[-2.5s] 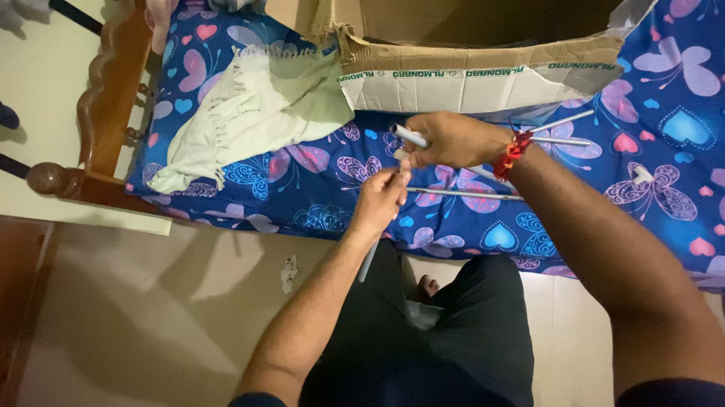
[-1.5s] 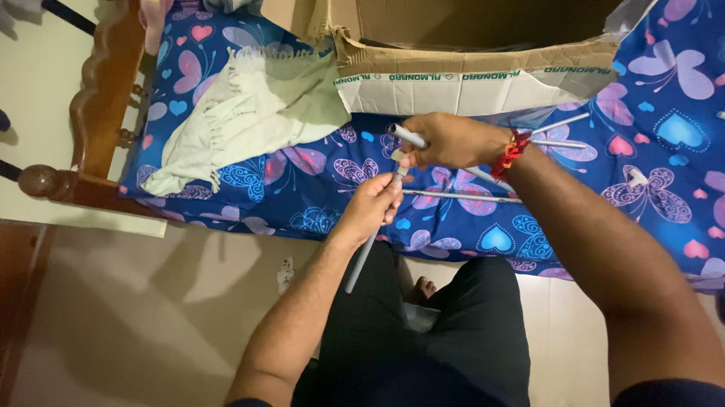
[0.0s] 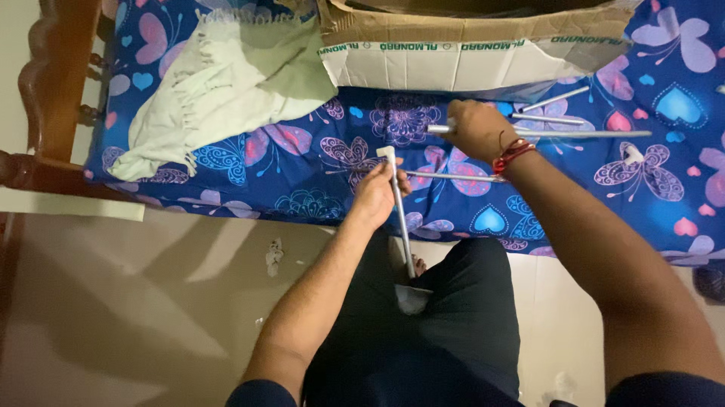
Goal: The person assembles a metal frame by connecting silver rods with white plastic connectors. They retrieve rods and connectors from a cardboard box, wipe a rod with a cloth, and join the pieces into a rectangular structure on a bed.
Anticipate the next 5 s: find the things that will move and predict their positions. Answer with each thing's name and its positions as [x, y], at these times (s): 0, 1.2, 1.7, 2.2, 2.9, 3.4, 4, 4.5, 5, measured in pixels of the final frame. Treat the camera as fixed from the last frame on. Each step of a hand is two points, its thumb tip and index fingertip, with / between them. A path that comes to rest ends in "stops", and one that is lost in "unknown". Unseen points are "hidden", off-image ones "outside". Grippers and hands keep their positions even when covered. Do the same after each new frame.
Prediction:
medium-length silver rod: [402, 218] [402, 194] [412, 184] [429, 153] [405, 128] [406, 146] [394, 139] [374, 145] [378, 146]
long silver rod: [539, 133] [532, 154] [545, 152] [545, 152] [545, 152] [544, 152] [552, 194] [529, 218] [524, 231]
white plastic corner connector: [386, 153] [361, 140] [362, 137] [388, 158] [362, 170] [367, 194] [377, 202] [374, 210] [376, 212]
left hand: [390, 165]/[400, 162] [369, 156]/[360, 133] [368, 153]/[356, 135] [375, 175]/[382, 150] [365, 175]/[363, 165] [370, 195]/[365, 192] [364, 188]/[367, 176] [362, 195]/[365, 178] [366, 199]/[368, 181]
right hand: [439, 133]/[456, 123] [437, 160]/[441, 155] [433, 158]/[431, 152] [455, 157]/[449, 151] [481, 158]/[482, 143] [486, 163]/[479, 158] [475, 201]/[468, 190] [452, 221]/[446, 210] [452, 224]/[446, 220]

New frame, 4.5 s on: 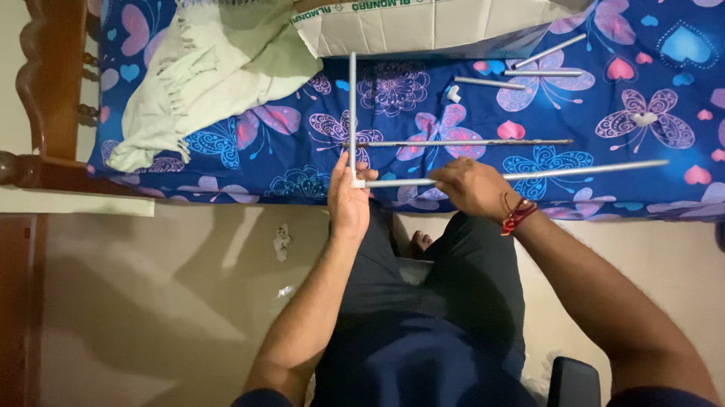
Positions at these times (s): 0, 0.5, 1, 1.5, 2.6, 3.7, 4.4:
medium-length silver rod: [352, 116] [357, 118] [365, 116] [353, 126] [339, 121] [334, 123] [334, 123]
long silver rod: [517, 175] [514, 191] [516, 187] [510, 178] [467, 172] [449, 164] [449, 164]
white plastic corner connector: [358, 183] [360, 186] [365, 185] [358, 190] [339, 176] [335, 172] [335, 172]
white plastic corner connector: [453, 93] [453, 93] [453, 93] [453, 93] [453, 93] [453, 93] [464, 106]
left hand: [346, 170]/[349, 152] [351, 174]/[353, 155] [353, 173]/[356, 154] [339, 172]/[356, 163] [330, 170]/[337, 171] [321, 190]/[313, 177] [407, 212]/[411, 208]
right hand: [439, 188]/[432, 177] [440, 191]/[435, 187] [437, 189]/[432, 187] [431, 190]/[426, 187] [402, 180]/[397, 176] [436, 133]/[435, 125] [463, 107]/[468, 99]

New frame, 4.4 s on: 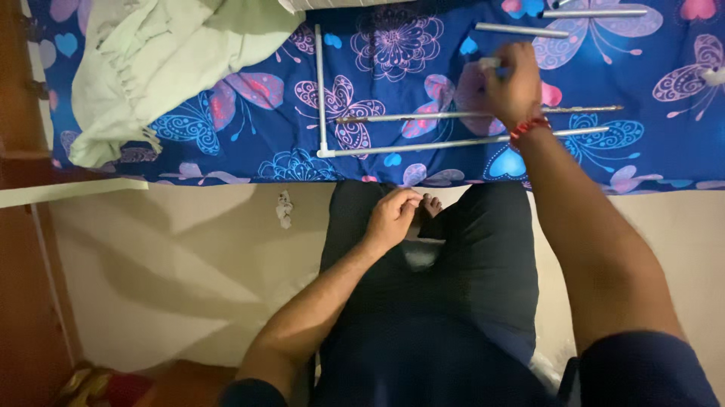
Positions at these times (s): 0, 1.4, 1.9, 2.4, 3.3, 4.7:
long silver rod: [467, 141] [467, 141] [458, 154] [461, 160] [449, 155] [446, 150]
white plastic corner connector: [489, 64] [594, 138] [608, 137] [615, 139] [604, 142] [600, 140]
left hand: [413, 200]/[418, 196] [497, 172]/[507, 157] [493, 153]/[500, 141] [493, 159]/[502, 148] [477, 155]/[489, 145] [472, 154]/[485, 144]
right hand: [489, 64]/[496, 54] [571, 140]/[582, 132] [589, 136]/[601, 134] [596, 135]/[611, 138] [584, 143]/[598, 134] [577, 145]/[589, 135]

